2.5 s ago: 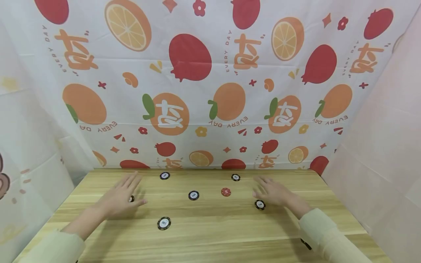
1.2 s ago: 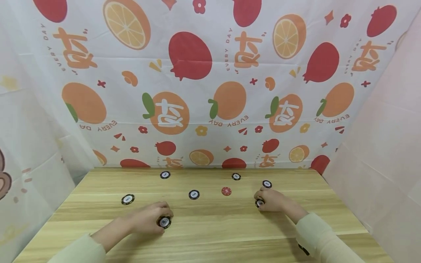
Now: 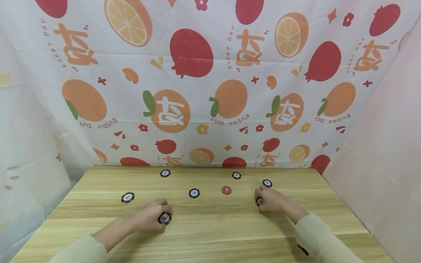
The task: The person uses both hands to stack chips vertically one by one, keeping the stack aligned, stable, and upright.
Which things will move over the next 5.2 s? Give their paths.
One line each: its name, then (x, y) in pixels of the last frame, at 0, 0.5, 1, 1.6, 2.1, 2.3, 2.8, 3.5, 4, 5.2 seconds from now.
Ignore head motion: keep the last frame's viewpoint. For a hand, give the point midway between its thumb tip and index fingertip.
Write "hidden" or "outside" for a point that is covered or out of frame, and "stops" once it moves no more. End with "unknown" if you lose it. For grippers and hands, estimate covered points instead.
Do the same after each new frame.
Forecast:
black and white poker chip: (260, 201) (260, 199) (257, 200) (249, 203) (244, 206) (241, 208) (234, 209) (227, 211) (222, 211) (215, 211)
right hand: (248, 204) (248, 203) (244, 204) (236, 208) (230, 211) (228, 212) (220, 214) (213, 216) (209, 216) (201, 217)

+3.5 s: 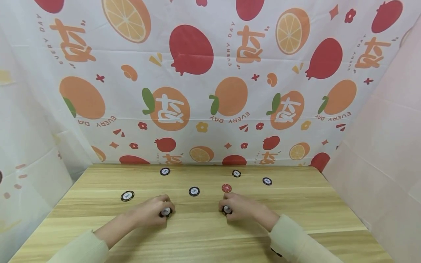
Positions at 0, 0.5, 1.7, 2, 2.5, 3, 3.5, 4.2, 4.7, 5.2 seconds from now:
black and white poker chip: (166, 211) (167, 211) (165, 211) (165, 210) (165, 210) (166, 210) (168, 209) (176, 209) (188, 209) (204, 207)
black and white poker chip: (227, 210) (222, 210) (215, 210) stops
left hand: (157, 216) (157, 215) (157, 215) (157, 214) (157, 214) (159, 214) (161, 213) (169, 211) (180, 210) (196, 210)
right hand: (213, 214) (208, 215) (201, 215) (200, 215) (200, 215) (200, 215) (198, 215) (197, 214) (203, 206) (222, 190)

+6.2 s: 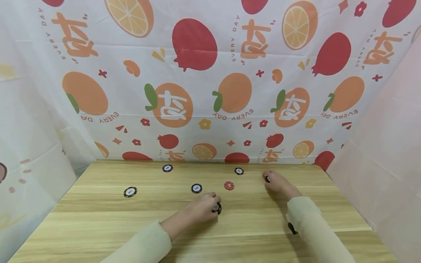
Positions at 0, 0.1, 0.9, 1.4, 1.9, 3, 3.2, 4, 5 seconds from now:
black and white poker chip: (268, 178) (268, 178) (269, 178) (269, 178) (269, 179) (268, 179) (267, 179) (248, 186) (230, 200)
right hand: (254, 179) (254, 179) (256, 179) (256, 180) (256, 180) (256, 181) (255, 182) (234, 188) (216, 204)

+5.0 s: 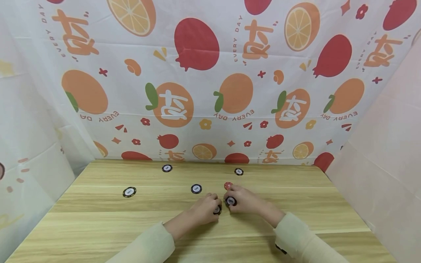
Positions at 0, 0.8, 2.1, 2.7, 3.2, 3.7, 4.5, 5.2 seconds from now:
black and white poker chip: (231, 201) (226, 205) (215, 207) stops
left hand: (207, 213) (200, 211) (189, 192) stops
right hand: (216, 204) (211, 208) (200, 211) stops

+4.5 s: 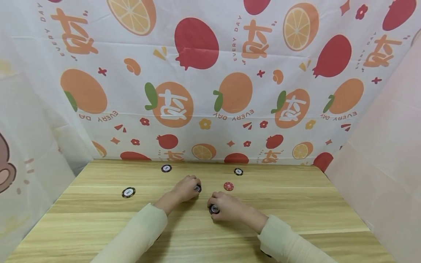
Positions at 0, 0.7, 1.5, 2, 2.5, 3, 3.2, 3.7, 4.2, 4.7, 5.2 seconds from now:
black and white poker chip: (197, 188) (198, 188) (200, 189) (200, 189) (200, 190) (201, 191) (201, 191) (208, 195) (215, 204) stops
left hand: (187, 191) (187, 190) (190, 191) (191, 191) (191, 192) (190, 193) (191, 193) (198, 197) (207, 205) stops
right hand: (199, 213) (199, 212) (198, 213) (198, 213) (198, 213) (198, 212) (201, 206) (218, 182) (230, 174) (224, 171) (224, 172)

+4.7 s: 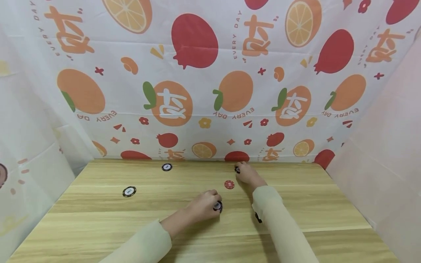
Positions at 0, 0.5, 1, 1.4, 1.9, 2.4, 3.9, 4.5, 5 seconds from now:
black and white poker chip: (237, 169) (237, 170) (237, 170) (237, 171) (237, 171) (237, 171) (238, 173) (234, 178) (227, 184)
right hand: (225, 170) (225, 170) (225, 171) (225, 171) (225, 171) (225, 171) (225, 174) (219, 180) (212, 187)

